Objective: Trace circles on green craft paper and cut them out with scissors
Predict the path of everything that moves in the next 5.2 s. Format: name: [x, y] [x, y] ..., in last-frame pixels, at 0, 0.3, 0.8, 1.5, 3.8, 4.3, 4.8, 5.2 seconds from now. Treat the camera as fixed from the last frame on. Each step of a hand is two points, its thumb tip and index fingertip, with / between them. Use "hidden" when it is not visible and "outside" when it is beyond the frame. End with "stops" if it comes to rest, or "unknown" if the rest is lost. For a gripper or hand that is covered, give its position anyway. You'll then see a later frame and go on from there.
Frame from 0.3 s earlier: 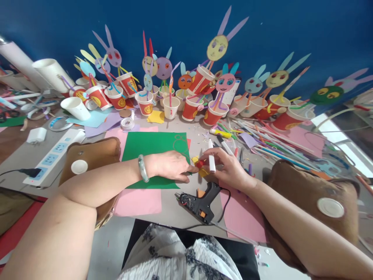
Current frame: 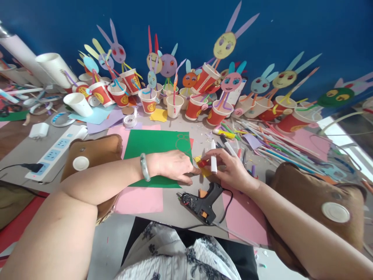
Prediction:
white marker pen: [214, 163] [213, 163] [214, 163] [214, 163] [213, 161] [212, 161] [215, 159] [220, 142]
left hand: [191, 182]/[196, 175] [190, 177]/[191, 174] [186, 159]/[188, 161] [186, 158]/[188, 162] [190, 165]/[203, 167] [189, 165]/[200, 169] [186, 166]/[200, 167] [184, 171]/[198, 169]
right hand: [207, 166]/[206, 157] [207, 168]/[205, 158] [207, 169]/[205, 156] [205, 166]/[204, 156] [206, 167]/[204, 154] [206, 167]/[203, 155] [208, 162]/[207, 151] [211, 144]/[209, 145]

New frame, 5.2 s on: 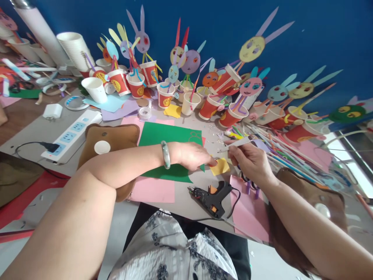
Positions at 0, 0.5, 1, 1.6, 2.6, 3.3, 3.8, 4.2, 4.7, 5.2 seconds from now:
white marker pen: [238, 143] [215, 138] [211, 140] [211, 141] [223, 141] [236, 150] [240, 161] [239, 168] [235, 170] [231, 172]
right hand: [230, 144]/[225, 145] [209, 143]/[218, 153] [206, 147]/[215, 155] [205, 148]/[214, 155] [214, 147]/[220, 155] [223, 151]/[224, 160] [226, 161]/[229, 174] [226, 167]/[225, 170] [223, 169]/[220, 171] [219, 170]/[216, 168]

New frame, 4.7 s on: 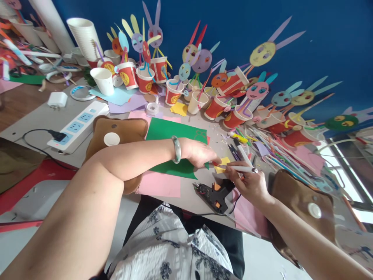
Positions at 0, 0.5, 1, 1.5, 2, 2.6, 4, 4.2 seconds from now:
white marker pen: [240, 169] [236, 170] [236, 175] [275, 161] [299, 146] [277, 149] [292, 144] [286, 149]
red bottle cap: hidden hidden hidden [214, 162] hidden hidden [216, 137] [217, 136]
left hand: [202, 166]/[218, 167] [203, 165]/[218, 168] [202, 164]/[217, 167] [202, 164]/[217, 165] [215, 163]/[216, 166] [221, 166]/[218, 169] [215, 137]/[218, 135] [221, 140]/[221, 134]
right hand: [228, 167]/[225, 170] [224, 169]/[221, 167] [224, 171]/[223, 170] [261, 156]/[261, 144] [293, 137]/[285, 135] [270, 143]/[265, 138] [266, 146]/[289, 132] [276, 140]/[272, 135]

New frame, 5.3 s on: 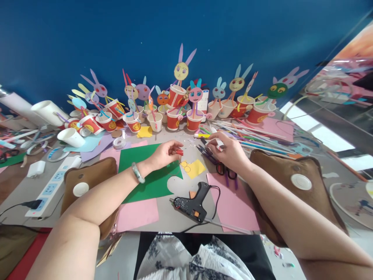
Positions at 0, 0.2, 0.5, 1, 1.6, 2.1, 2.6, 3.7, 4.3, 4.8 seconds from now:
white marker pen: [216, 141] [213, 140] [211, 139] [209, 141] [201, 153] [217, 154] [208, 150] [212, 152] [205, 153] [198, 161]
left hand: [182, 157]/[183, 147] [181, 157]/[183, 150] [178, 155]/[183, 152] [180, 156]/[185, 152] [194, 162]/[193, 162] [180, 143]/[180, 144] [183, 147]/[183, 146] [185, 152]/[183, 158] [189, 160]/[186, 161] [189, 155]/[182, 158]
right hand: [211, 144]/[208, 140] [211, 150]/[206, 143] [210, 151]/[204, 145] [204, 151]/[202, 146] [192, 165]/[191, 162] [209, 152]/[205, 148] [203, 155]/[197, 150] [207, 151]/[201, 149] [202, 153]/[201, 154] [191, 161]/[193, 162]

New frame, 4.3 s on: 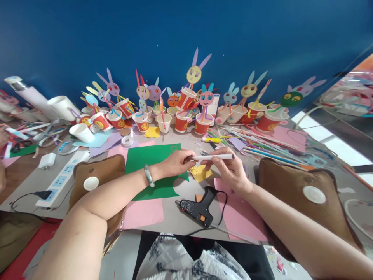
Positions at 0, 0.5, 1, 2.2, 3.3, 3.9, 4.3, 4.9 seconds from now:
white marker pen: [213, 157] [206, 165] [205, 175] [200, 152] stops
black-handled scissors: [230, 172] [230, 172] [230, 172] [230, 172] [230, 172] [230, 172] [231, 172] [233, 159]
left hand: [198, 163]/[194, 164] [199, 158]/[191, 161] [200, 161]/[195, 171] [174, 131]/[172, 133] [180, 146]/[180, 146] [143, 172]/[143, 162] [123, 182]/[105, 172] [127, 182]/[107, 169]
right hand: [213, 158]/[212, 158] [200, 165]/[201, 165] [197, 175]/[202, 177] [218, 147]/[216, 141] [231, 149]/[229, 148] [240, 173]/[235, 165] [235, 167]/[228, 160] [236, 151]/[233, 147]

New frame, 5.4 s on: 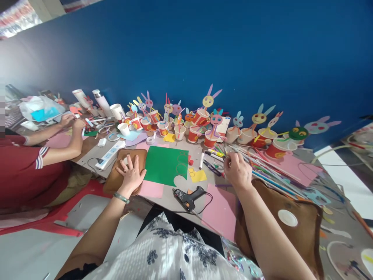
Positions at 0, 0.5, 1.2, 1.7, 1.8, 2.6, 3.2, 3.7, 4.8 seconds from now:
black-handled scissors: [227, 158] [233, 155] [211, 162] [245, 161] [243, 160] [245, 157] [194, 154] [196, 159] [199, 155]
small lavender paper piece: [238, 162] [238, 162] [238, 162] [238, 162] [238, 162] [210, 158] [188, 156] [184, 159] [187, 166]
left hand: [144, 169]/[136, 157] [143, 170]/[136, 157] [143, 168]/[136, 158] [143, 168]/[137, 158] [143, 170]/[137, 158] [186, 168]/[189, 166] [187, 152]/[183, 154] [185, 154]/[184, 154] [187, 160]/[185, 164]
right hand: [227, 158]/[226, 155] [230, 156]/[225, 157] [210, 162]/[204, 158] [245, 161]/[243, 157] [245, 161]/[243, 157] [243, 162]/[243, 156] [190, 154]/[194, 154] [193, 161]/[194, 159] [187, 159]/[190, 163]

